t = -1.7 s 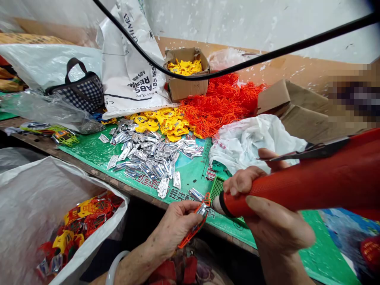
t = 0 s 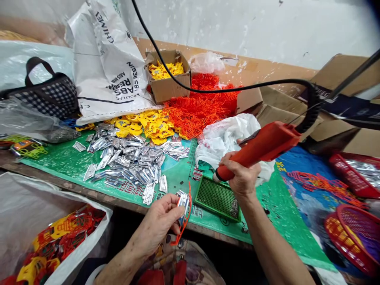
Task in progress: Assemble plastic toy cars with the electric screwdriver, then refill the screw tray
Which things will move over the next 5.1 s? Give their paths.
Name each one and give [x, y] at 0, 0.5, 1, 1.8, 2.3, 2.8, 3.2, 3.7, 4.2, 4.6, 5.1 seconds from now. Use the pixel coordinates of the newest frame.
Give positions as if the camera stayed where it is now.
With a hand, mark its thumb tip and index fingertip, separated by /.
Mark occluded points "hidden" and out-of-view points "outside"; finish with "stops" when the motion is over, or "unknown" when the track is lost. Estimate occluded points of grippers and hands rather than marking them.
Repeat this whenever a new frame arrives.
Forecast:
red electric screwdriver: [256, 150] [250, 150] [248, 151] [274, 176] [269, 178] [268, 177] [265, 181] [272, 166] [274, 135] [265, 129] [265, 129]
orange toy car frame with teal roof: [186, 214] [185, 212] [188, 214] [190, 213] [190, 215] [190, 216] [190, 216] [184, 212] [148, 187] [133, 205] [140, 208]
left hand: [187, 207]/[185, 210] [189, 201]/[188, 200] [190, 203]/[187, 207] [194, 199]/[193, 198] [195, 198]/[193, 200] [195, 197]/[191, 202] [196, 197]/[190, 202] [185, 201]/[181, 202] [140, 182]/[144, 174] [129, 195]/[135, 186] [140, 189]/[148, 181]
right hand: [225, 160]/[227, 162] [221, 160]/[224, 160] [219, 160]/[224, 157] [217, 196]/[233, 154] [208, 198]/[222, 168] [203, 203]/[210, 184] [199, 204]/[208, 181] [227, 177]/[237, 159] [200, 154]/[208, 139] [150, 147]/[152, 142] [162, 144]/[159, 144]

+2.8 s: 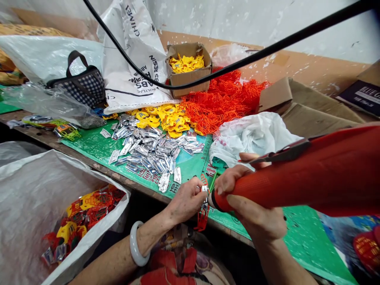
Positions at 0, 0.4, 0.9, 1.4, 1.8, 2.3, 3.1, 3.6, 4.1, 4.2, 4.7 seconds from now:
red electric screwdriver: [297, 179] [292, 182] [300, 168] [307, 135] [296, 128] stops
orange toy car frame with teal roof: [204, 207] [204, 208] [199, 203] [166, 175] [152, 189] [158, 192] [184, 192] [190, 198] [189, 199] [189, 198] [196, 229]
yellow toy car hood: hidden hidden hidden hidden hidden [176, 129] [189, 186] [213, 208] [213, 209] [213, 209] [209, 218]
left hand: [210, 191]/[205, 194] [211, 191]/[204, 195] [200, 192]/[196, 193] [159, 169]/[163, 162] [149, 179]/[154, 173] [159, 175]/[165, 170] [184, 201]/[198, 185] [194, 223]/[215, 202] [197, 225]/[215, 206] [197, 225]/[214, 206] [198, 237]/[218, 229]
right hand: [225, 194]/[232, 177] [220, 195]/[231, 174] [249, 173]/[262, 157] [219, 149]/[229, 134] [167, 139]/[168, 135] [179, 136]/[176, 136] [183, 198]/[184, 171] [208, 238]/[225, 183] [203, 235]/[215, 191] [201, 235]/[213, 193] [196, 241]/[206, 197]

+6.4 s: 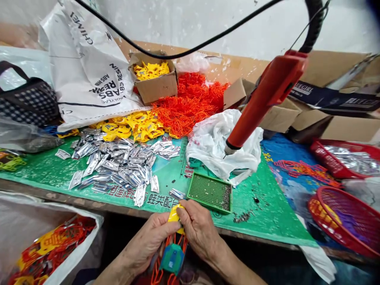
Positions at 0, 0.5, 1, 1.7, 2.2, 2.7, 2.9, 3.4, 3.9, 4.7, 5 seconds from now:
red electric screwdriver: [262, 99] [260, 98] [231, 123] [230, 139] [229, 140] [228, 140] [237, 135] [234, 164] [230, 165] [232, 168] [236, 168]
orange toy car frame with teal roof: [171, 257] [176, 252] [175, 247] [179, 244] [179, 245] [179, 246] [179, 247] [180, 247] [180, 248] stops
yellow toy car hood: [176, 216] [181, 214] [180, 211] [182, 210] [183, 210] [182, 211] stops
left hand: [184, 224]/[188, 231] [182, 216]/[187, 219] [181, 214]/[186, 215] [185, 212]/[189, 216] [186, 212]/[190, 216] [186, 211]/[190, 215] [186, 211]/[190, 217] [187, 211]/[190, 216] stops
right hand: [179, 210]/[174, 210] [242, 117]/[250, 104] [204, 149]/[210, 137] [202, 155]/[206, 154] [202, 156]/[205, 155] [202, 156]/[205, 155] [207, 155]/[209, 154] [194, 189]/[209, 149] [194, 191]/[208, 150] [191, 196]/[197, 189] [189, 197]/[195, 186]

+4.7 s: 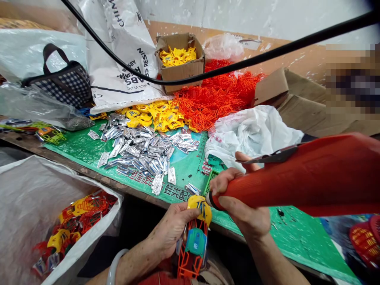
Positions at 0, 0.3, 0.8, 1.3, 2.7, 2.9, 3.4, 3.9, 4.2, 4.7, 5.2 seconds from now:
red electric screwdriver: [288, 180] [289, 179] [293, 181] [276, 138] [270, 141] [300, 148] [300, 186] [295, 191] [294, 193] [319, 155] [272, 144]
left hand: [206, 211]/[207, 215] [207, 212]/[207, 215] [206, 212]/[205, 216] [202, 208]/[205, 212] [203, 206]/[204, 209] [202, 206]/[204, 209] [200, 206]/[202, 207] [200, 206]/[201, 208] [200, 207]/[200, 208] [202, 208]/[205, 214] [202, 212]/[205, 217]
right hand: [217, 198]/[227, 192] [213, 197]/[224, 188] [217, 197]/[236, 167] [235, 150]/[239, 151] [230, 154]/[234, 153] [242, 164]/[250, 154] [236, 205]/[255, 156] [230, 210]/[248, 164] [220, 211]/[235, 177] [245, 171]/[259, 154] [231, 154]/[234, 156]

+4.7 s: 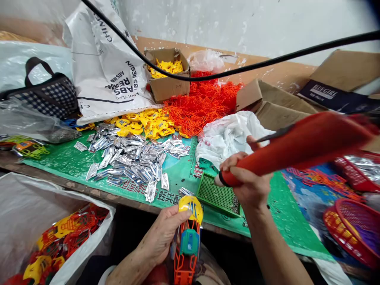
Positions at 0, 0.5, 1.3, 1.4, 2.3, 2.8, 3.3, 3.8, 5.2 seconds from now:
red electric screwdriver: [282, 150] [251, 145] [246, 146] [246, 146] [272, 181] [269, 182] [267, 180] [272, 189] [274, 147]
left hand: [196, 209]/[199, 215] [196, 214]/[200, 219] [196, 219]/[198, 221] [197, 218]/[199, 221] [190, 207]/[193, 216] [190, 209]/[192, 221] [190, 210]/[193, 220] [190, 211]/[193, 221] [188, 218]/[188, 218]
right hand: [230, 170]/[239, 154] [219, 156]/[221, 158] [215, 158]/[219, 156] [215, 158]/[219, 156] [224, 197]/[242, 155] [215, 205]/[231, 160] [209, 206]/[224, 172] [204, 210]/[217, 173] [234, 165]/[242, 158]

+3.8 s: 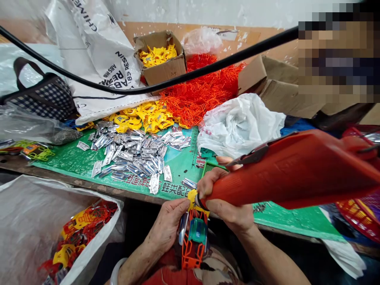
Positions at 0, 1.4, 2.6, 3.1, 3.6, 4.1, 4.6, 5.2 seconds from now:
red electric screwdriver: [276, 174] [276, 128] [292, 171] [216, 153] [104, 143] outside [242, 115] [286, 123]
orange toy car frame with teal roof: [195, 233] [194, 235] outside [166, 263] [100, 241] outside hidden hidden
yellow toy car hood: [195, 199] [196, 202] [173, 268] [168, 224] [99, 201] outside hidden hidden
left hand: [192, 201]/[197, 210] [190, 208]/[191, 207] [166, 283]/[170, 260] [159, 233]/[165, 223] [99, 212]/[113, 201] outside/[19, 254] [163, 170]/[168, 168] [187, 130]/[186, 124]
right hand: [204, 200]/[217, 162] [234, 152]/[244, 144] [235, 254]/[238, 211] [157, 220]/[174, 192] [28, 193]/[52, 178] outside [205, 143]/[209, 141] [250, 146]/[256, 141]

